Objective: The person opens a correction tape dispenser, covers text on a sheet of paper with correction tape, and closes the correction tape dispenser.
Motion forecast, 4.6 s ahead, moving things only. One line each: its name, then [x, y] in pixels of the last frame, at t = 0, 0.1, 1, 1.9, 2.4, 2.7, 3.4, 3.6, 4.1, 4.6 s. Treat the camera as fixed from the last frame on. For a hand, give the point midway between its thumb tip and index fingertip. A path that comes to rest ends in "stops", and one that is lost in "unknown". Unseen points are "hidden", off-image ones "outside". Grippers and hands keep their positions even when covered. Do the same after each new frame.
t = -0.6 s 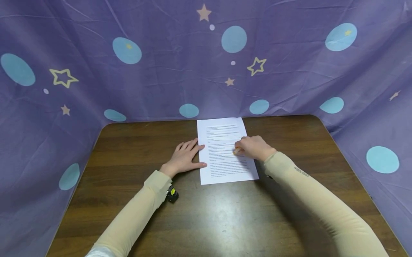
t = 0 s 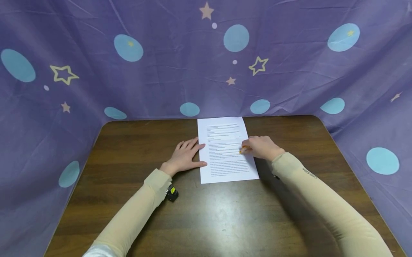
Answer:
orange correction tape dispenser: [244, 149] [245, 149] [250, 150] [242, 151] [231, 153] [226, 154] [214, 155] [213, 154] [213, 155] [216, 155]
right hand: [240, 153] [241, 153] [246, 152] [238, 155] [228, 156] [222, 157] [211, 157] [208, 157] [209, 157] [213, 157]

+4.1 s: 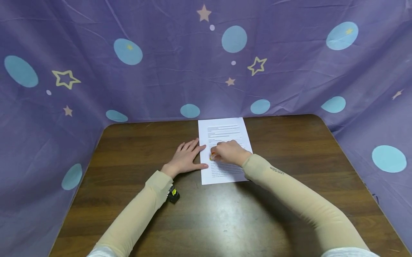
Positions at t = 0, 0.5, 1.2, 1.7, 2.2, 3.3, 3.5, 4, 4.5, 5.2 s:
orange correction tape dispenser: [214, 156] [217, 156] [222, 155] [224, 156] [226, 155] [236, 154] [238, 154] [245, 153] [250, 153] [252, 154]
right hand: [210, 158] [214, 158] [220, 159] [222, 159] [223, 159] [233, 156] [235, 156] [242, 156] [247, 156] [250, 157]

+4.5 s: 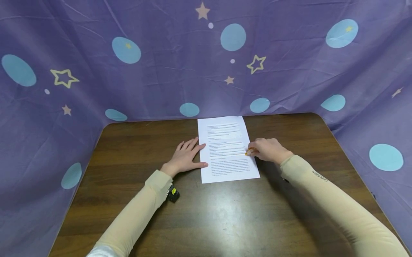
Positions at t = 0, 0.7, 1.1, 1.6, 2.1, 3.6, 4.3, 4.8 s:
orange correction tape dispenser: [249, 151] [252, 153] [249, 154] [235, 156] [218, 159] [219, 159] [229, 158] [235, 158]
right hand: [247, 154] [249, 155] [246, 157] [231, 160] [215, 161] [216, 161] [226, 161] [233, 160]

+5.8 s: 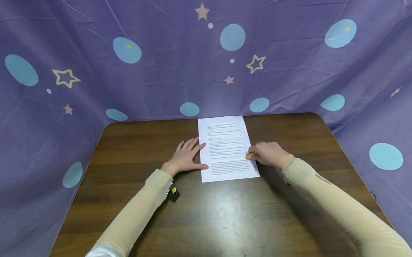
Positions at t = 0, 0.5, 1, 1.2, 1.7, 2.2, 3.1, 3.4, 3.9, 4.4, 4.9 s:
orange correction tape dispenser: [250, 156] [251, 155] [250, 155] [246, 155] [229, 157] [217, 160] [214, 161] [216, 160] [217, 160] [216, 158] [213, 159]
right hand: [248, 158] [250, 157] [248, 157] [244, 158] [227, 160] [214, 162] [210, 162] [214, 162] [216, 162] [214, 160] [210, 161]

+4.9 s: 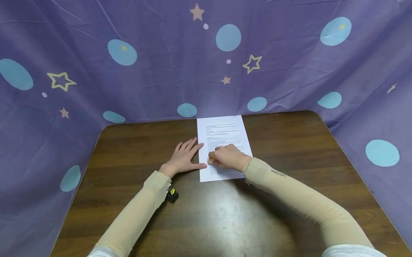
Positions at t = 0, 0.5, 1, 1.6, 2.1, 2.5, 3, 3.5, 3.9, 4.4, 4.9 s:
orange correction tape dispenser: [211, 160] [214, 159] [222, 159] [235, 158] [246, 157] [249, 156] [250, 156] [249, 156] [243, 157] [235, 163] [227, 164]
right hand: [209, 162] [211, 161] [221, 161] [233, 160] [244, 159] [248, 158] [248, 158] [247, 157] [241, 160] [233, 165] [225, 166]

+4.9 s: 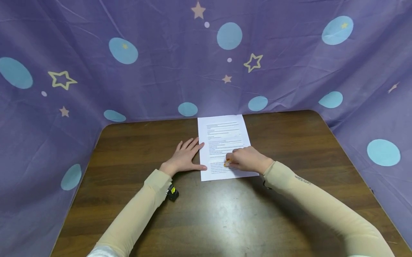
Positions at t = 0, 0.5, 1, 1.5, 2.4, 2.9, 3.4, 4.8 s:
orange correction tape dispenser: [228, 163] [229, 163] [243, 161] [254, 160] [220, 164] [213, 166] [220, 165] [255, 161]
right hand: [226, 165] [228, 164] [243, 163] [253, 161] [219, 167] [211, 167] [221, 166] [253, 163]

